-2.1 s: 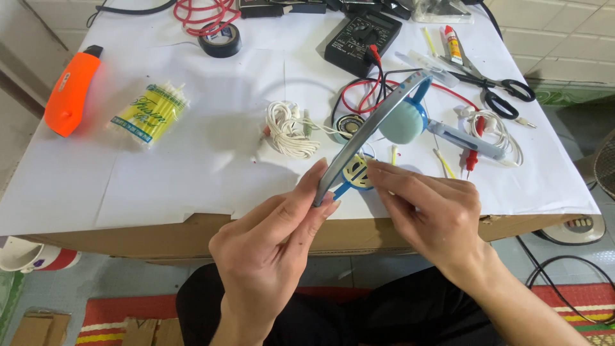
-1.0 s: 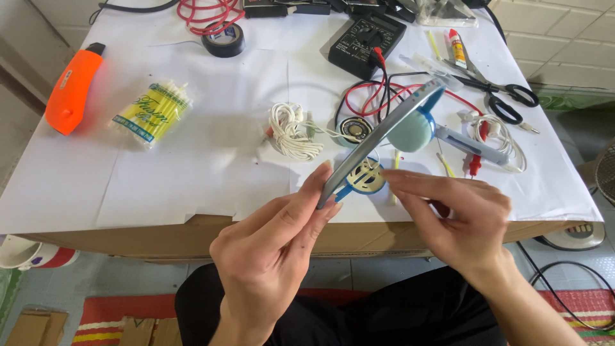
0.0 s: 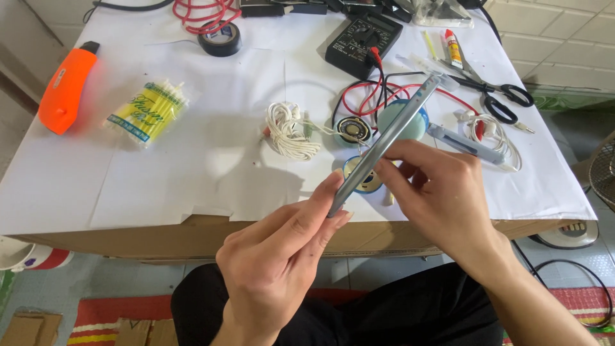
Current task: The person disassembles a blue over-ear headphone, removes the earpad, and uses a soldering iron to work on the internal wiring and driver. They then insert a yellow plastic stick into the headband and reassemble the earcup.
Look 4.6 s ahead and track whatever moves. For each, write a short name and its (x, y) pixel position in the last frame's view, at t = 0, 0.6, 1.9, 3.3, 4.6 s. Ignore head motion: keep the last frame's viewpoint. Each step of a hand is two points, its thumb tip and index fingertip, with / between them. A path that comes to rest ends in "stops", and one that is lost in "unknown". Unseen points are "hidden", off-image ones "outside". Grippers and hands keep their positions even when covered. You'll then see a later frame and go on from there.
blue over-ear headphones: (386, 140) (387, 142) (385, 140) (406, 153) (385, 148)
yellow cotton swab: (389, 173) (404, 169) (406, 184) hidden (466, 184)
left hand: (339, 212)/(333, 181) (343, 213)/(338, 180) (342, 216)/(333, 185) (357, 231)/(357, 193) (337, 226)/(334, 186)
right hand: (381, 169)/(378, 157) (400, 178)/(393, 168) (409, 188)/(402, 177) (404, 178)/(399, 173) (475, 182)/(456, 176)

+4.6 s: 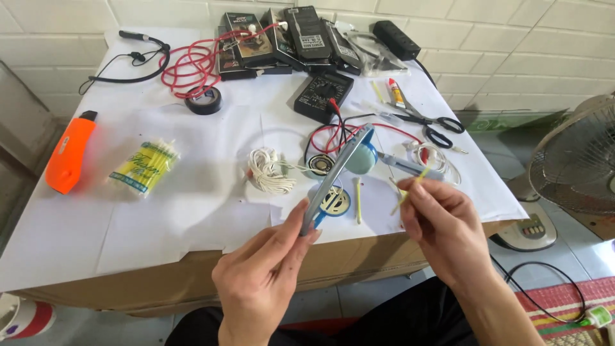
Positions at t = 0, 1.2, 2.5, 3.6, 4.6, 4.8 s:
yellow cotton swab: (410, 190) (346, 190) (368, 180) (359, 199) (361, 193) (353, 210)
right hand: (416, 188)/(402, 186) (344, 200)/(349, 200) (361, 187)/(364, 190) (361, 203)/(358, 194) (367, 199)/(365, 191) (364, 216)/(359, 208)

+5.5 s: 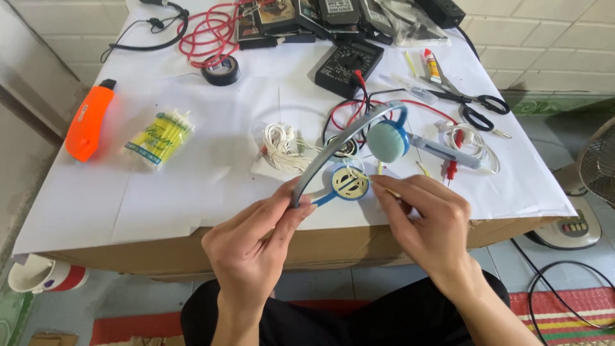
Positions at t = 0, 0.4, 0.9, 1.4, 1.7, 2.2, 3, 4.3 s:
blue over-ear headphones: (340, 141) (337, 137) (338, 139) (335, 142) (334, 144) (335, 145) (333, 143) (327, 133)
yellow cotton swab: (377, 184) (388, 202) (372, 190) (356, 178) (369, 176) (348, 189) (387, 206) (400, 210)
right hand: (384, 188)/(378, 175) (383, 199)/(376, 189) (377, 194)/(374, 185) (364, 186)/(361, 176) (372, 178)/(371, 169) (356, 193)/(348, 180) (377, 195)/(375, 190) (385, 203)/(382, 198)

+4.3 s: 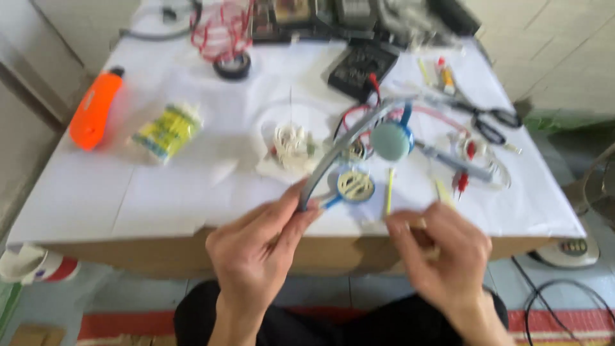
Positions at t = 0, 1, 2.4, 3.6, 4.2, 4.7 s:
blue over-ear headphones: (344, 142) (348, 148) (336, 138) (329, 138) (319, 136) (321, 141)
yellow cotton swab: (411, 224) (446, 186) hidden hidden (415, 78) (415, 78)
yellow cotton swab: (389, 192) (389, 192) (389, 192) (389, 192) (389, 192) (476, 189)
left hand: (310, 210)/(298, 187) (311, 216)/(303, 189) (301, 207)/(290, 186) (288, 208)/(274, 183) (279, 202)/(263, 183) (281, 204)/(263, 186)
right hand: (396, 216)/(393, 211) (436, 190)/(434, 183) (408, 200)/(412, 198) (422, 69)/(439, 68) (447, 212)/(434, 205) (455, 183)/(456, 178)

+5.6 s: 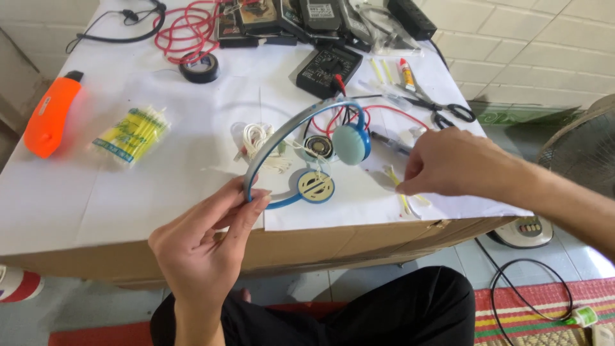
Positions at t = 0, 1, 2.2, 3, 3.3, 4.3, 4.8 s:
blue over-ear headphones: (293, 135) (316, 147) (305, 141) (282, 152) stops
yellow plastic pack of cotton swabs: (131, 136) (131, 136) (131, 136) (94, 65) (267, 89) (415, 276) (434, 312)
left hand: (259, 202)/(245, 183) (256, 208)/(242, 185) (228, 197)/(218, 183) (222, 172)/(195, 141) (241, 185)/(208, 156) (430, 290)/(459, 240) (455, 315)/(473, 239)
right hand: (402, 193)/(416, 186) (244, 4)/(237, 3) (160, 116)/(154, 118) (116, 34)/(121, 33) (311, 66)/(315, 58) (442, 267)/(437, 250) (467, 272)/(459, 257)

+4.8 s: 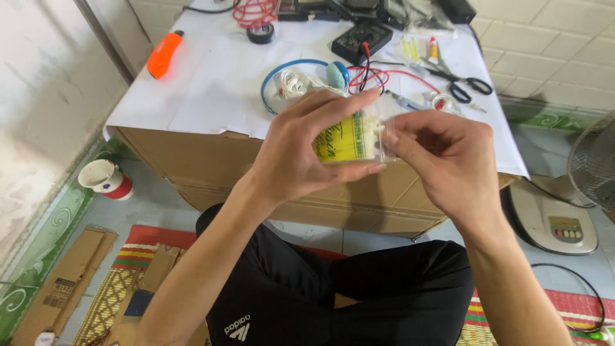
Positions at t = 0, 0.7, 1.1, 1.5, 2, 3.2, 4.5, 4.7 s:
blue over-ear headphones: (304, 82) (304, 82) (304, 82) (304, 82) (304, 82) (304, 82) (282, 54) (274, 57)
yellow plastic pack of cotton swabs: (348, 137) (338, 48) (319, 24) (310, 37) (231, 50) (246, 44) stops
yellow cotton swab: hidden hidden hidden (338, 8) (363, 6) (347, 53) (367, 58) (341, 64)
left hand: (380, 171)/(375, 91) (355, 96)/(361, 7) (340, 64)/(335, 10) (326, 68)/(320, 29) (252, 64)/(222, 45) (323, 112)/(311, 90) (312, 92)/(312, 85) (304, 97)/(305, 87)
right hand: (390, 139)/(389, 131) (387, 46)/(379, 41) (362, 19)/(362, 15) outside (370, 2)/outside (350, 49)/(343, 29) (364, 41)/(363, 35) (345, 56)/(346, 52)

